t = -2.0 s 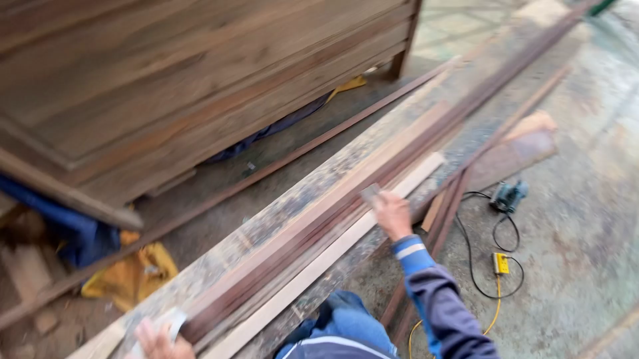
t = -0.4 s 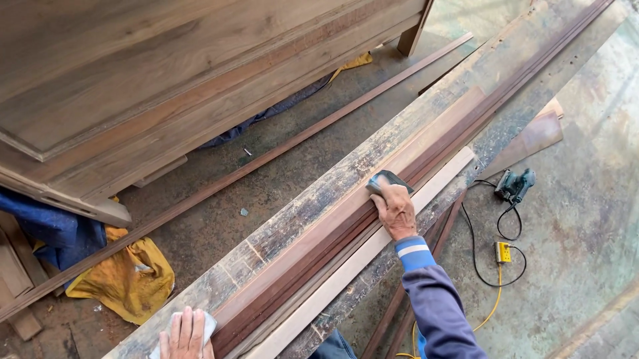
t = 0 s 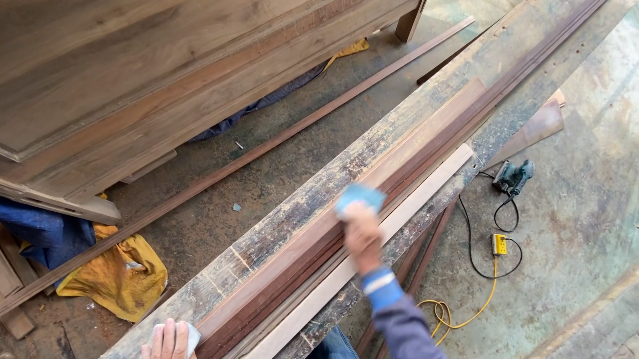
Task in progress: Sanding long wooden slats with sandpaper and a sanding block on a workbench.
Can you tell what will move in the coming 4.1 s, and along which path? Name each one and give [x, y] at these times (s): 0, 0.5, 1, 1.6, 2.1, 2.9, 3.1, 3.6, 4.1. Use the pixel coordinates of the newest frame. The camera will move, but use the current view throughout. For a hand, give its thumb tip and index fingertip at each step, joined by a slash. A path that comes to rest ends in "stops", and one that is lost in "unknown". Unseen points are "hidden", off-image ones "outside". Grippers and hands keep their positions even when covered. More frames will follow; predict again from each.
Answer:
blue sandpaper: [360, 201] [353, 214] [333, 227] [245, 328] [318, 257] [321, 246] [291, 280] [262, 310] [270, 310]
white-grey sandpaper: [180, 337] [172, 344] [168, 344] [170, 345] [163, 357] [169, 354] stops
left hand: [191, 338]/[183, 321] [186, 347]/[179, 324] [190, 351]/[182, 322] [197, 351]/[183, 323] [194, 357]/[179, 330] [202, 358]/[188, 326] stops
right hand: [343, 220]/[342, 215] [348, 230]/[345, 225] [316, 249]/[314, 243] [270, 320]/[254, 310] [313, 266]/[314, 261] [318, 261]/[310, 255] [293, 297]/[285, 289] [268, 315]/[264, 307] [271, 321]/[268, 317]

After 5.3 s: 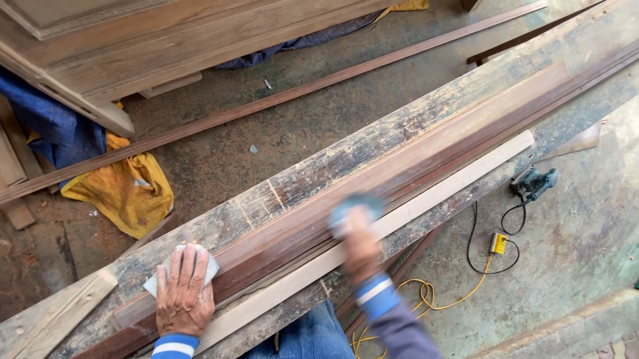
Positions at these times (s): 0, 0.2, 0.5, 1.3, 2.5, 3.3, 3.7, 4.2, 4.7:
blue sandpaper: [354, 212] [312, 231] [360, 192] [354, 198] [233, 272] [187, 293] [187, 317] [170, 326] [193, 318]
white-grey sandpaper: [182, 273] [181, 273] [179, 271] [178, 271] [86, 321] [82, 319] stops
long dark wooden slat: [387, 194] [387, 194] [387, 194] [387, 194] [250, 270] [267, 262] [313, 245] [306, 247] [314, 242]
left hand: [207, 282]/[204, 250] [206, 282]/[202, 250] [204, 281]/[200, 250] [205, 281]/[199, 250] [94, 338]/[89, 310] [91, 341]/[89, 312] [89, 341]/[87, 313] [88, 339]/[87, 311] [94, 333]/[89, 308]
right hand: [341, 228]/[344, 220] [315, 239]/[313, 232] [346, 208]/[344, 205] [351, 211]/[349, 207] [233, 303]/[215, 295] [196, 308]/[189, 300] [199, 319]/[197, 306] [179, 324]/[181, 319] [184, 325]/[189, 320]

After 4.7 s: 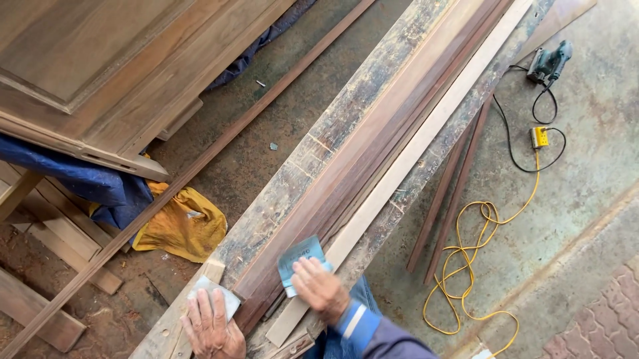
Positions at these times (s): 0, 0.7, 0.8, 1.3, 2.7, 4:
blue sandpaper: [303, 263] [371, 171] [417, 115] [427, 88] stops
white-grey sandpaper: [214, 300] [213, 302] [214, 304] [207, 312] [296, 260] [299, 262]
long dark wooden slat: [377, 155] [390, 138] [396, 134] [389, 141] [379, 159] [375, 162]
left hand: [227, 311]/[215, 291] [227, 320]/[217, 294] [228, 323]/[217, 296] [218, 319]/[210, 301] [311, 273]/[318, 238] [321, 275]/[324, 241]
right hand: [298, 271]/[300, 265] [372, 181]/[368, 181] [413, 129]/[411, 128] [420, 107]/[418, 100] stops

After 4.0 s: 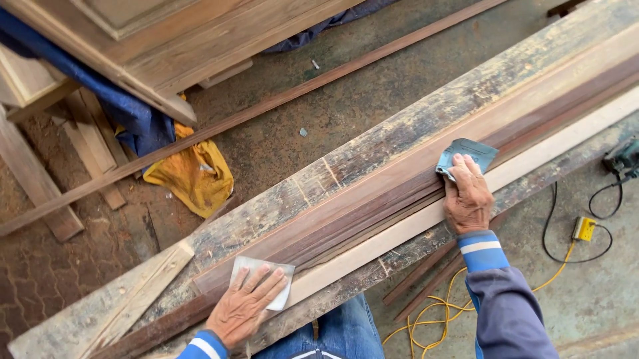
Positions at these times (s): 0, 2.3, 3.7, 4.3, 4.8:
blue sandpaper: [466, 159] hidden [258, 272] [319, 239] [335, 235]
white-grey sandpaper: [262, 282] [206, 298] [207, 307] [207, 308] [205, 312]
long dark wooden slat: [389, 199] [284, 262] [417, 193] [428, 183] [414, 198]
left hand: [279, 303]/[294, 273] [193, 322]/[198, 294] [212, 315]/[220, 294] [212, 317]/[220, 295] [208, 322]/[217, 298]

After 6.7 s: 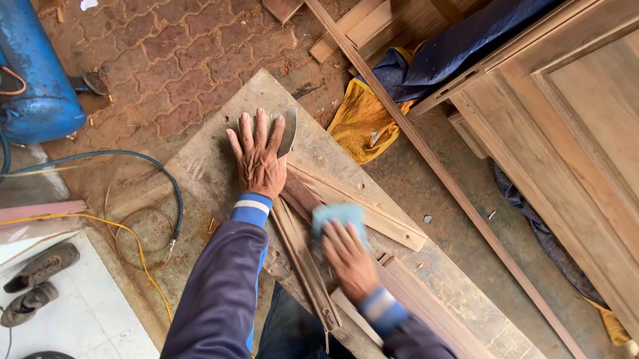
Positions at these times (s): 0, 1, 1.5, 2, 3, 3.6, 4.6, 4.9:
blue sandpaper: [338, 224] [300, 185] [377, 263] [401, 281] [344, 225] [373, 258] [330, 213] [447, 345]
white-grey sandpaper: [277, 134] [249, 109] [251, 103] stops
long dark wooden slat: [384, 279] [346, 257] [393, 288] [411, 303] [371, 276] [374, 269] [406, 302] [418, 318]
left hand: [284, 151]/[281, 115] [260, 133]/[255, 93] [265, 127]/[259, 87] [263, 127]/[258, 89] [262, 127]/[255, 86] [263, 128]/[256, 86] [261, 127]/[259, 94] [260, 128]/[260, 99]
right hand: [341, 254]/[324, 234] [300, 219]/[287, 196] [361, 274]/[355, 260] [383, 296]/[381, 282] [321, 237]/[320, 224] [349, 265]/[350, 254] [322, 244]/[319, 229] [421, 342]/[420, 331]

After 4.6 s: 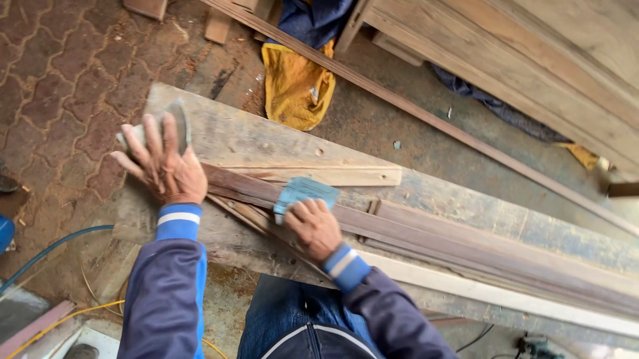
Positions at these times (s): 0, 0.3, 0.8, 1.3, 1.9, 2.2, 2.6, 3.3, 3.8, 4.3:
blue sandpaper: [305, 197] [459, 256] [463, 259] [387, 242] [328, 219] [311, 207] [434, 244] [426, 238] [424, 240] [490, 262]
white-grey sandpaper: [160, 131] [162, 132] [159, 136] [157, 139] [176, 130] [176, 125] [174, 126] [175, 129] [171, 128] [194, 130]
long dark wooden slat: [409, 240] [425, 247] [427, 249] [425, 252] [398, 237] [422, 243] [450, 254] [453, 252] [453, 258] [454, 260]
left hand: [191, 150]/[169, 118] [190, 151]/[172, 122] [186, 153]/[170, 130] [186, 151]/[167, 125] [200, 159]/[181, 114] [196, 154]/[185, 114] [197, 156]/[185, 120] [194, 156]/[186, 127] [190, 153]/[182, 127] [215, 170]/[215, 138]
right hand: [312, 229]/[301, 217] [438, 265]/[433, 257] [446, 267]/[446, 260] [375, 256]/[375, 240] [317, 223]/[315, 213] [315, 228]/[319, 212] [439, 249]/[448, 236] [406, 242]/[414, 229] [416, 250]/[420, 235] [481, 285]/[478, 260]

